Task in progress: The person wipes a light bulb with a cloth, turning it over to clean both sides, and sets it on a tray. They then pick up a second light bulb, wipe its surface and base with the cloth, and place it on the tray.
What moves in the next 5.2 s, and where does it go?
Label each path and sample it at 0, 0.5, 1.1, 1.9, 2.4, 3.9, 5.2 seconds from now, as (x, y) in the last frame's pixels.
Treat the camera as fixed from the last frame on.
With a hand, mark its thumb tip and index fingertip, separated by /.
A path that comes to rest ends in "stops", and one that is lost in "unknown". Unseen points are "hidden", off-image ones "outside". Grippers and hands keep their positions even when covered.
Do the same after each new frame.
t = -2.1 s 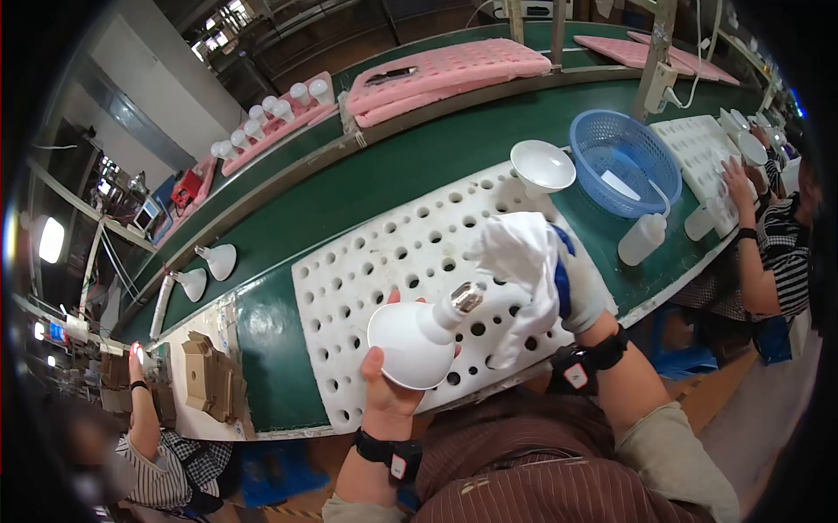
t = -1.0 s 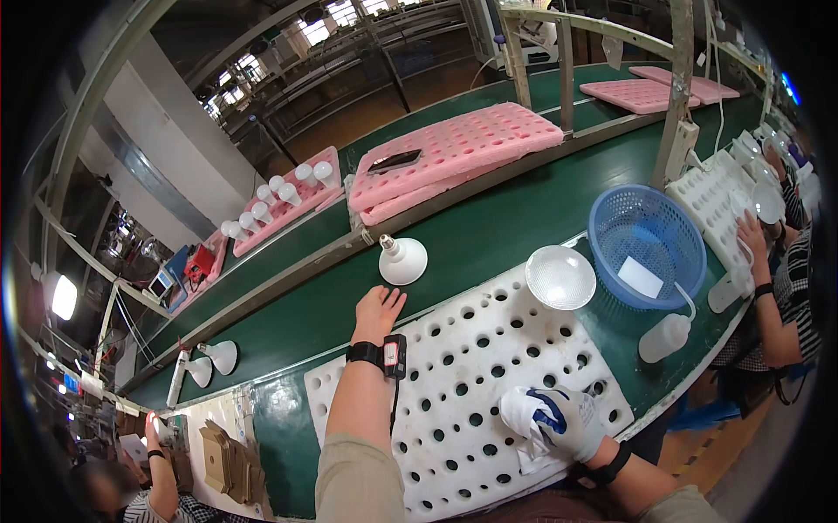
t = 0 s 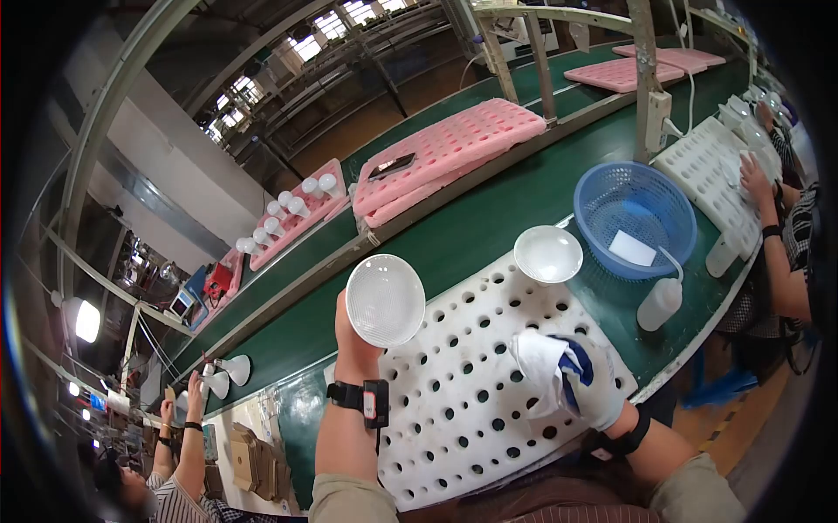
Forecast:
white reflector light bulb: (384, 302) (447, 385) (385, 276) (364, 296) stops
white reflector light bulb: (547, 256) (547, 256) (547, 256) (545, 259) (468, 365) (502, 396) (502, 414)
white wiping cloth: (542, 367) (496, 400) (529, 408) (529, 409) (541, 381) (511, 384) (511, 384)
left hand: (361, 285)/(380, 275) (438, 357)/(475, 346) (362, 262)/(366, 270) (536, 251)/(540, 253) (440, 356)/(459, 338) (506, 423)/(473, 370) (495, 436)/(474, 376)
right hand: (557, 369)/(552, 341) (510, 370)/(510, 320) (537, 386)/(537, 345) (535, 389)/(537, 344) (559, 372)/(568, 318) (536, 378)/(524, 373) (524, 430)/(514, 405)

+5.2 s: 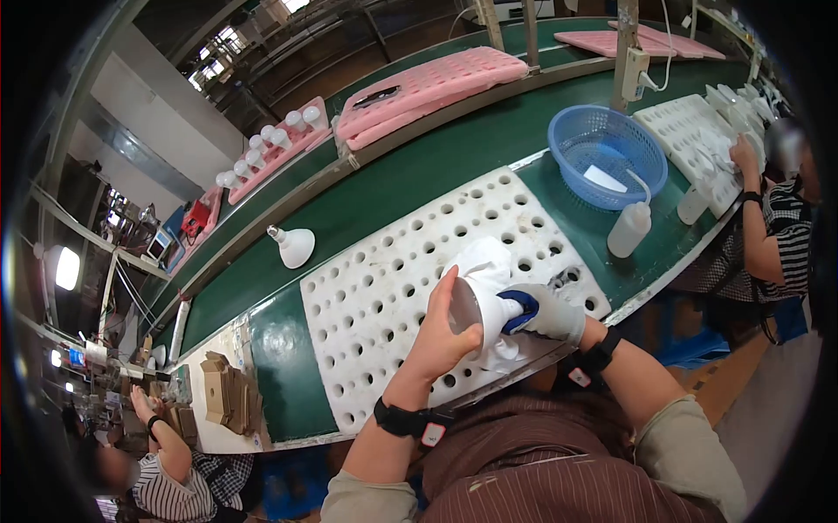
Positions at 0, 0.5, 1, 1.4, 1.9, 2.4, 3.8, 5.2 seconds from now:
left hand: (477, 328)/(454, 271) (476, 332)/(451, 276) (477, 330)/(452, 267) (474, 317)/(450, 267) (465, 308)/(449, 274) (466, 315)/(446, 277) (460, 335)/(448, 274) (468, 323)/(451, 273)

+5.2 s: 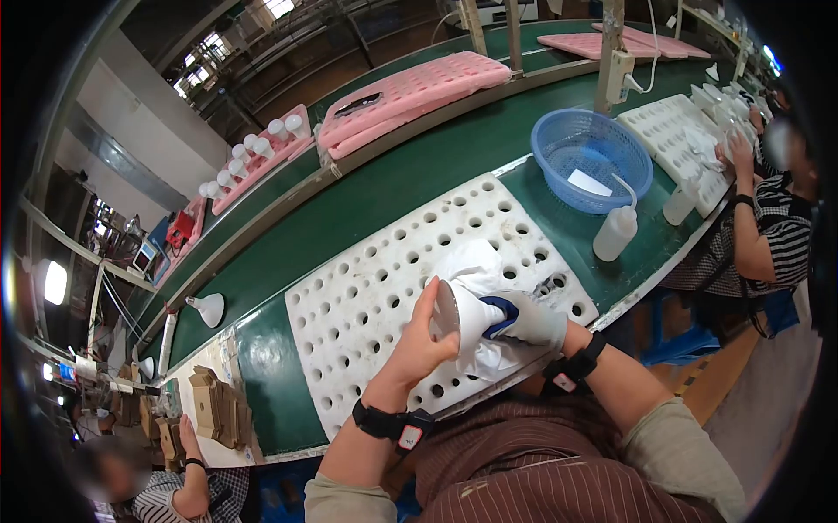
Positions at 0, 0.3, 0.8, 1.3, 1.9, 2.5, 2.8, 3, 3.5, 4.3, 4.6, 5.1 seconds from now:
white reflector light bulb: (465, 316) (466, 311) (469, 313) (470, 320) (472, 328) (473, 319) (472, 310) (469, 313) (473, 293) (474, 285) stops
left hand: (454, 333)/(435, 283) (455, 330)/(434, 276) (458, 314)/(439, 275) (470, 345)/(459, 273) (466, 361)/(445, 283) (474, 359)/(446, 282) (471, 334)/(440, 273) (461, 350)/(440, 280) (468, 318)/(444, 266) (459, 313)/(451, 256) (472, 298)/(454, 254) (466, 310)/(455, 254)
right hand: (483, 335)/(472, 313) (486, 333)/(477, 311) (485, 333)/(476, 311) (483, 339)/(474, 319) (485, 341)/(478, 318) (485, 334)/(482, 313) (483, 331)/(478, 311) (486, 328)/(478, 309) (491, 323)/(483, 305) (495, 318)/(492, 311) stops

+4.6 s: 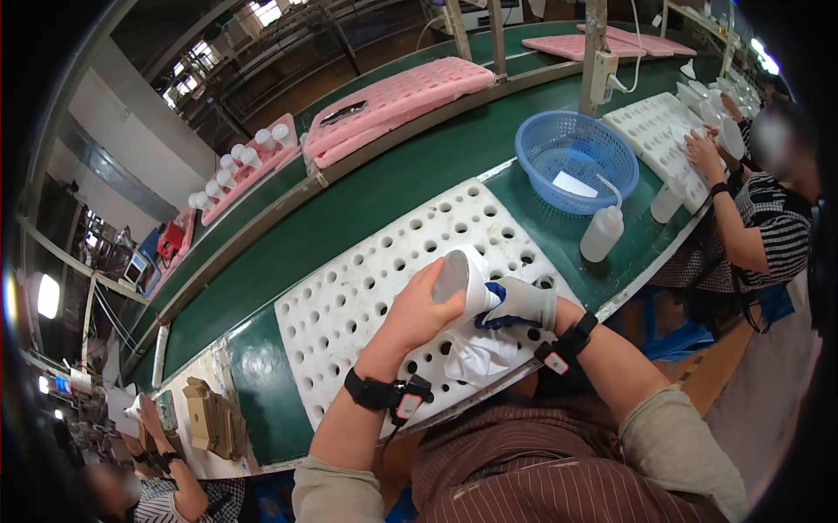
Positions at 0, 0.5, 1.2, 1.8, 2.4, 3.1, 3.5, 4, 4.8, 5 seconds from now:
white reflector light bulb: (463, 288) (464, 286) (470, 279) (476, 272) (469, 282) (479, 279) (480, 290) (476, 290) (458, 300) (459, 295)
left hand: (459, 304)/(440, 260) (452, 315)/(440, 260) (452, 308)/(446, 252) (459, 306)/(449, 259) (439, 332)/(438, 298) (476, 320)/(468, 250) (474, 295)/(456, 255) (470, 334)/(451, 258) (459, 328)/(444, 265) (458, 295)/(438, 262)
right hand: (482, 323)/(479, 316) (484, 322)/(477, 312) (485, 322)/(479, 312) (494, 316)/(477, 299) (496, 318)/(479, 300) (497, 317)/(487, 309) (500, 317)/(484, 309) (494, 323)/(480, 311) (488, 329)/(483, 317) (481, 328)/(471, 312)

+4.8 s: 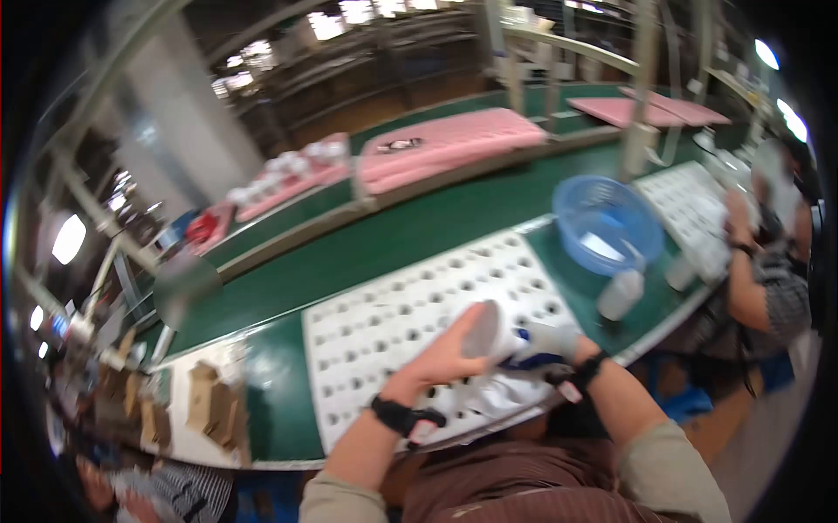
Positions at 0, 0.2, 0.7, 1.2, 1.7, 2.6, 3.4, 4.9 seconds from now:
white reflector light bulb: (490, 335) (490, 331) (495, 325) (438, 339) (438, 360) (453, 392) (474, 391) (432, 354)
white wiping cloth: (500, 386) (500, 386) (500, 386) (500, 386) (501, 341) (444, 374) (490, 367) (493, 378)
left hand: (490, 358)/(483, 301) (491, 330)/(476, 299) (481, 349)/(472, 305) (473, 358)/(473, 346) (443, 384)/(431, 372) (469, 409)/(465, 396) (469, 414)/(467, 392) (466, 392)/(472, 381)
right hand: (511, 365)/(508, 354) (504, 364)/(497, 349) (506, 358)/(504, 353) (478, 393)/(472, 368) (512, 319)/(505, 306) (444, 376)/(426, 352) (464, 350)/(458, 342) (478, 352)/(468, 337)

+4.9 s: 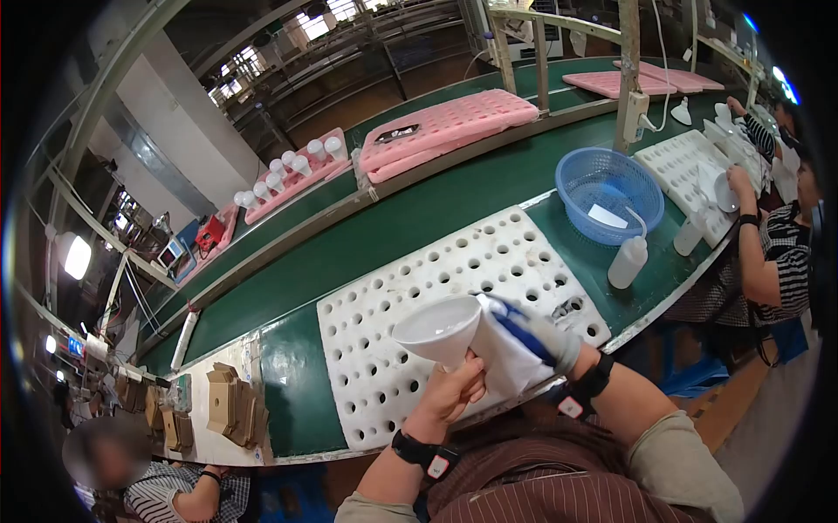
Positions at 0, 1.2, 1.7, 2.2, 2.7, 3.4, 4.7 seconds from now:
white reflector light bulb: (441, 333) (465, 341) (465, 338) (465, 337) (466, 341) (466, 344) (470, 332)
white wiping cloth: (505, 354) (508, 372) (507, 370) (507, 370) (509, 372) (509, 372) (517, 360)
left hand: (478, 369)/(483, 358) (449, 369)/(448, 322) (453, 344)/(450, 312) (457, 334)/(450, 312) (456, 334)/(450, 314) (457, 328)/(452, 315) (454, 374)/(448, 319)
right hand: (487, 327)/(476, 314) (491, 357)/(479, 317) stops

